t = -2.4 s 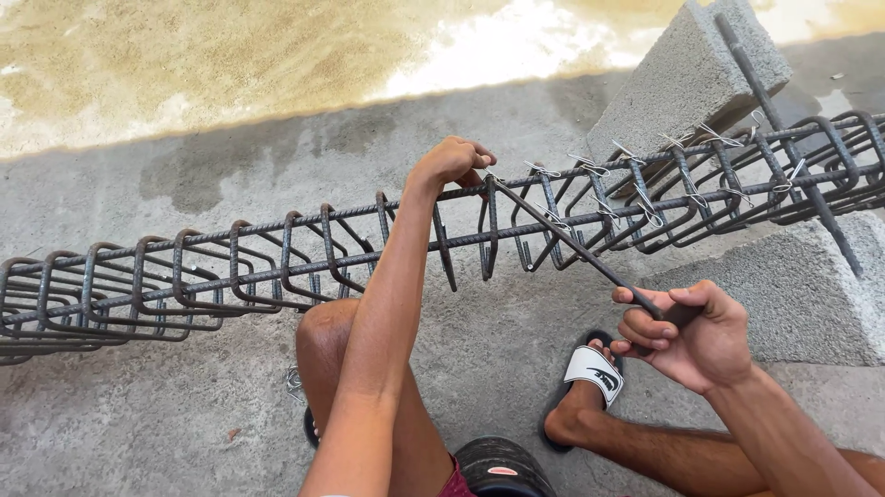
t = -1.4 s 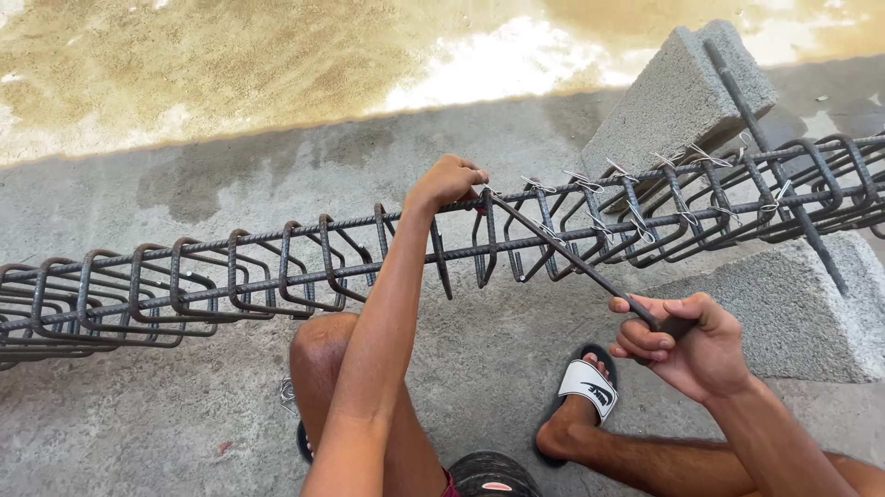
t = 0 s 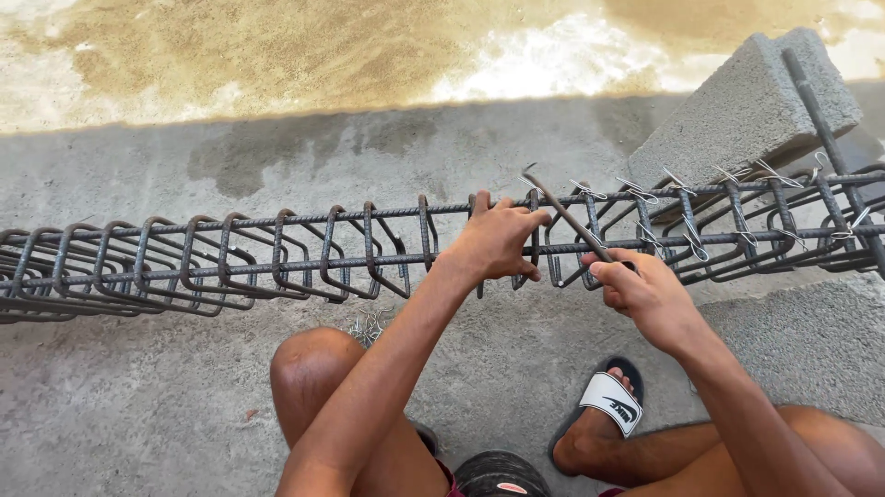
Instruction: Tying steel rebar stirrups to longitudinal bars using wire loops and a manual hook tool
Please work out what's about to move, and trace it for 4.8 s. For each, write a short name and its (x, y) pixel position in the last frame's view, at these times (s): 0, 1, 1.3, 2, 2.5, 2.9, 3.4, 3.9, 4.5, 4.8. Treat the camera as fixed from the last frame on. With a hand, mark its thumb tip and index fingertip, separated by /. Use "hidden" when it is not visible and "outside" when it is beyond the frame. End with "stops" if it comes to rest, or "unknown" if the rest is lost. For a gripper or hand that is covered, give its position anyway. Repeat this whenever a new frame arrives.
steel hook tool with T-handle: (578, 228) (580, 213) (570, 223) (589, 205) (593, 203) (600, 200) (602, 200) (619, 190) (592, 190) (611, 185)
left hand: (539, 279)/(545, 222) (545, 277)/(533, 233) (544, 277)/(534, 232) (546, 260)/(532, 173) (536, 206)/(522, 180) (520, 203)/(510, 179) (533, 207)/(521, 183) (544, 241)/(521, 178) (549, 262)/(521, 184) (557, 239)/(516, 161)
right hand: (592, 272)/(578, 270) (592, 262)/(583, 265) (578, 268)/(570, 271) (594, 264)/(591, 261) (598, 263)/(596, 257) (604, 264)/(604, 255) (604, 262)/(608, 255) (624, 252)/(622, 243) (607, 249)/(601, 242) (734, 209)/(612, 212)

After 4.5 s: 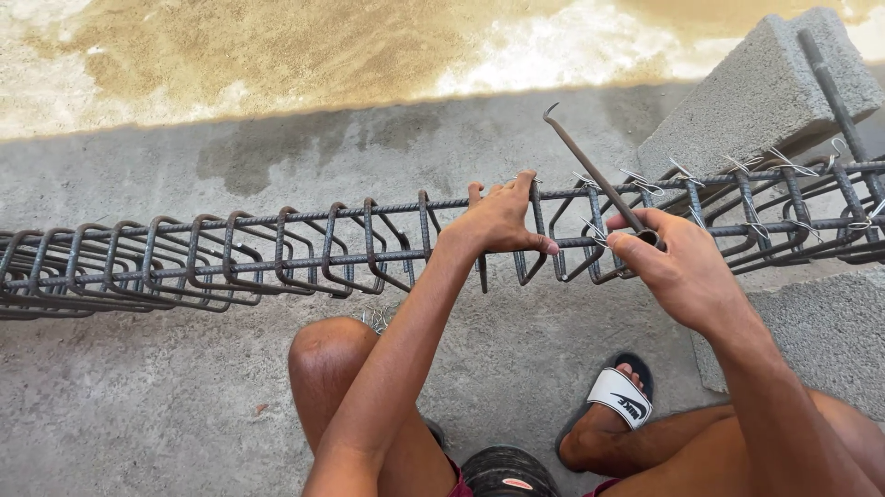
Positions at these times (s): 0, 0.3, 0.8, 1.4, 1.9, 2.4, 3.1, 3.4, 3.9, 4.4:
steel hook tool with T-handle: (600, 181) (617, 175) (628, 190) (630, 206) (661, 224) (660, 238) (637, 259) (624, 246) (581, 218) (593, 158)
silver tie wire loop: hidden hidden hidden hidden (409, 320) (408, 321) (411, 323) (409, 324) (409, 332) (496, 217)
left hand: (558, 256)/(529, 176) (565, 232)/(523, 153) (487, 221)/(476, 204) (400, 345)/(398, 349) (422, 338)/(414, 337) (425, 335)/(416, 342) (426, 337)/(418, 341) (423, 332)/(416, 338) (401, 354)/(400, 355) (482, 255)/(464, 267)
right hand: (616, 241)/(611, 235) (746, 197)/(619, 203) (721, 181)/(631, 205) (707, 230)/(638, 236) (692, 323)/(686, 296) (700, 338)/(702, 313) (679, 361)/(675, 330) (653, 347)/(657, 313) (615, 312)/(621, 285) (617, 279)/(603, 235)

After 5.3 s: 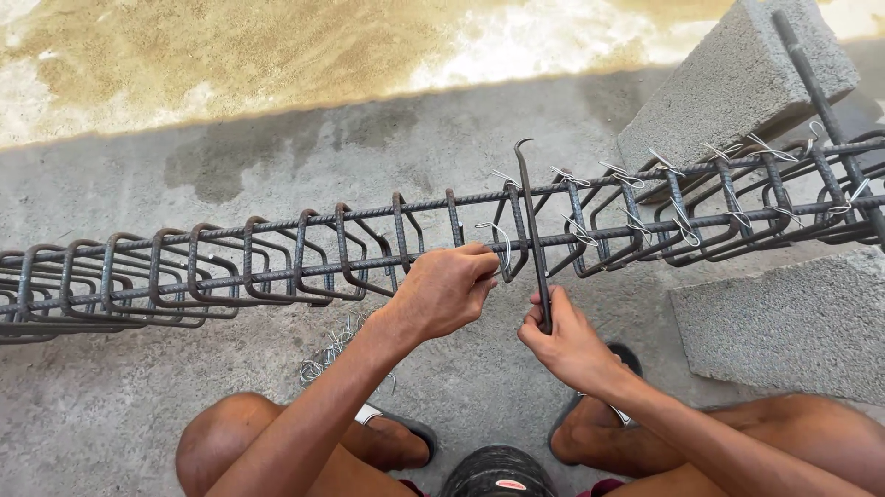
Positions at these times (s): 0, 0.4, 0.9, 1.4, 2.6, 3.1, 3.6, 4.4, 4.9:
steel hook tool with T-handle: (534, 235) (536, 229) (538, 225) (537, 190) (572, 194) (576, 194) (555, 209) (528, 195) (573, 166)
silver tie wire loop: (503, 240) (505, 241) (507, 238) (521, 235) (555, 252) (569, 281) (564, 288) (544, 261) (559, 235)
left hand: (489, 283)/(484, 285) (489, 285)/(487, 287) (490, 285)/(488, 285) (502, 278)/(496, 278) (553, 290)/(535, 281) (564, 307)/(550, 328) (568, 297)/(557, 341) (547, 218)/(524, 275) (553, 221)/(515, 282)
right hand: (528, 335)/(533, 307) (520, 330)/(530, 303) (521, 322)/(531, 295) (537, 287)/(540, 266) (555, 252)/(546, 264) (568, 234)/(564, 270) (552, 256)/(591, 306) (543, 228)/(596, 272) (562, 209)/(611, 266)

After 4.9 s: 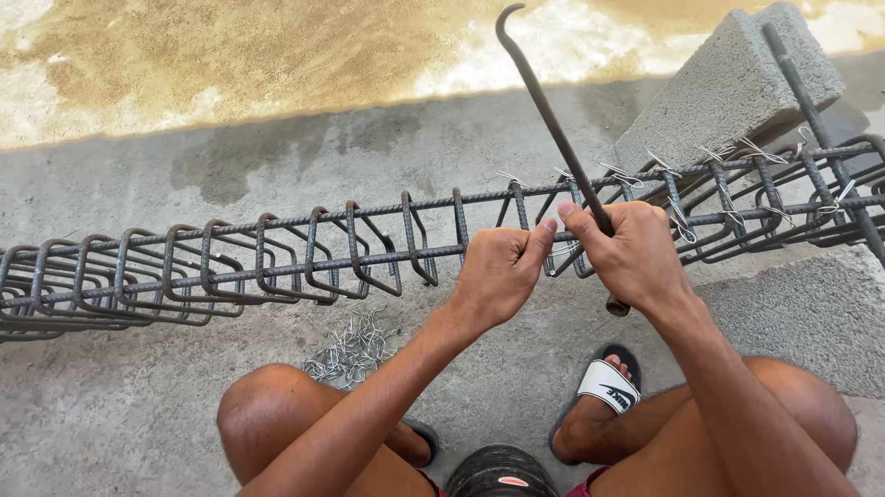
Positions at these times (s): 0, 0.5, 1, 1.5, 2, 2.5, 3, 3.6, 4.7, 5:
steel hook tool with T-handle: (575, 168) (564, 174) (557, 190) (558, 194) (553, 203) (526, 222) (524, 219) (528, 232) (531, 231) (680, 143)
silver tie wire loop: (561, 235) (564, 243) (551, 255) (553, 258) (549, 255) (540, 259) (537, 262) (531, 262) (524, 266) (524, 229)
left hand: (556, 221)/(519, 280) (557, 245)/(534, 277) (530, 252)/(522, 299) (540, 257)/(514, 302) (539, 261)/(513, 288) (539, 272)/(530, 298) (537, 274)/(526, 304) (518, 282)/(510, 298) (494, 285)/(498, 292) (517, 264)/(495, 267)
right hand: (564, 210)/(612, 265) (560, 203)/(601, 261) (561, 219)/(598, 266) (565, 218)/(606, 263) (563, 225)/(600, 263) (544, 250)/(581, 281) (540, 255)/(564, 276) (537, 255)/(558, 288) (535, 261)/(550, 273) (638, 181)/(644, 228)

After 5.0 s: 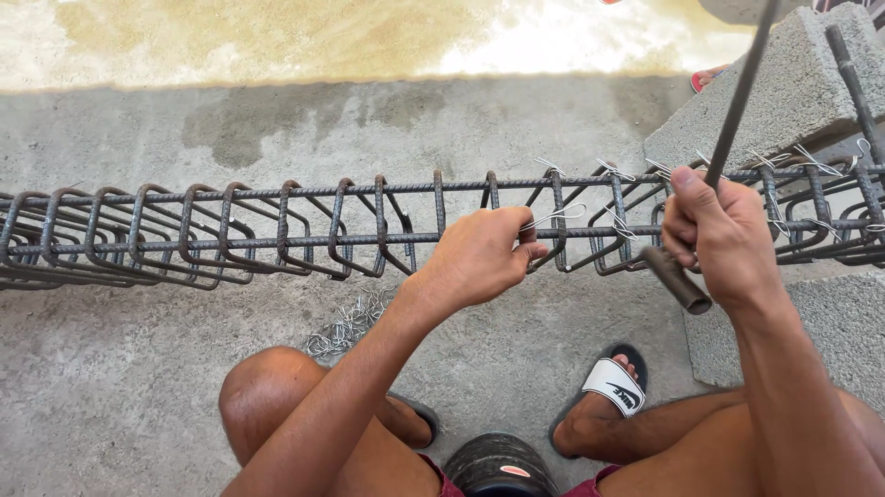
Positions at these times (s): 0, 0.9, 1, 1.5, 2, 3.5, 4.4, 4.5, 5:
steel hook tool with T-handle: (727, 138) (599, 189) (586, 203) (574, 215) (642, 282) (584, 241) stops
silver tie wire loop: (553, 217) (543, 165) (543, 168) (534, 198) (585, 263) (563, 248) (562, 251) (562, 251) (570, 256)
left hand: (542, 252)/(519, 254) (547, 187)/(569, 200) (552, 189)/(576, 201) (543, 195)/(564, 203) (517, 216)/(505, 228) (530, 219)/(518, 223) (531, 225)/(514, 223) (533, 226)/(515, 223) (540, 233)/(522, 231)
right hand: (677, 175)/(678, 224) (572, 210)/(562, 237) (557, 216)/(555, 242) (552, 251)/(555, 244) (641, 314)/(646, 311) (577, 260)/(576, 264) (575, 252)/(572, 273) (574, 252)/(573, 276) (574, 256)/(577, 281)

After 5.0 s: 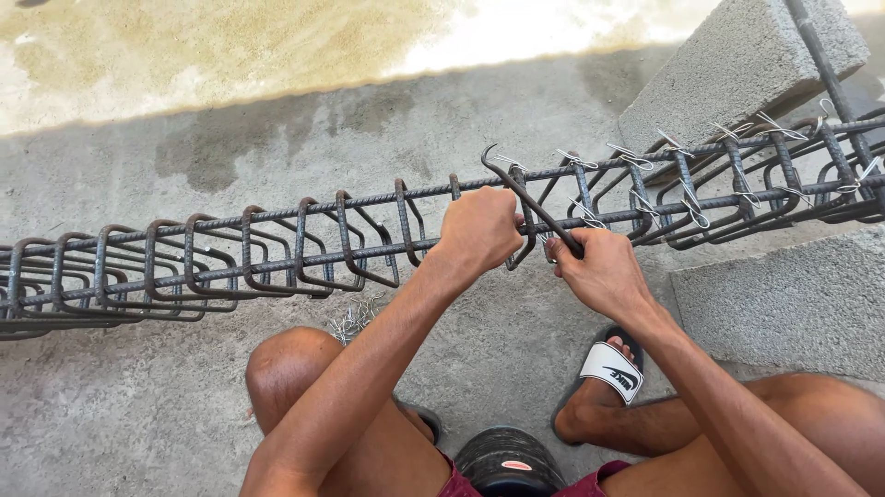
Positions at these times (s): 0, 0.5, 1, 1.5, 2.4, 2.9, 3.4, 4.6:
steel hook tool with T-handle: (557, 229) (557, 220) (567, 209) (568, 210) (591, 200) (590, 200) (590, 201) (577, 370)
silver tie wire loop: (548, 247) (548, 254) (560, 247) (549, 235) (552, 227) (552, 223) (550, 218) (539, 234)
left hand: (516, 226)/(498, 225) (527, 238)/(524, 208) (535, 257)/(554, 209) (553, 230)/(531, 191) (557, 233)/(510, 212) (563, 230)/(512, 220) (566, 214)/(514, 225) (554, 216)/(507, 223)
right hand: (551, 248)/(557, 273) (554, 250)/(556, 269) (554, 242)/(561, 265) (559, 230)/(547, 243) (583, 223)/(567, 223) (582, 221)/(566, 231) (582, 223)/(568, 226) (578, 362)/(546, 333)

